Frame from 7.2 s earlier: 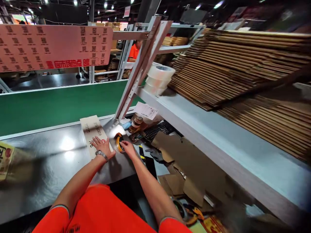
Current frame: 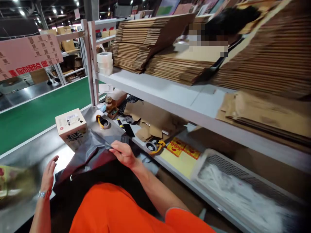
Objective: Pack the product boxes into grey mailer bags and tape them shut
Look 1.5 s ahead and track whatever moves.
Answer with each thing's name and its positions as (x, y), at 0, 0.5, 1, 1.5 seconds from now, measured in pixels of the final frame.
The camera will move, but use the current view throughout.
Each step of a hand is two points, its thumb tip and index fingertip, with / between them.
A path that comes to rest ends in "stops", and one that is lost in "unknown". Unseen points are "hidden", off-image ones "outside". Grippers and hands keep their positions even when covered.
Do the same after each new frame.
grey mailer bag: (90, 159) (99, 156) (97, 158) (85, 167)
left hand: (58, 161)/(60, 157) (95, 166)/(96, 166) (90, 166)/(85, 166) (68, 167)/(55, 172)
right hand: (110, 150)/(108, 150) (101, 168)/(103, 164) (104, 159)/(103, 161) (105, 176)/(103, 177)

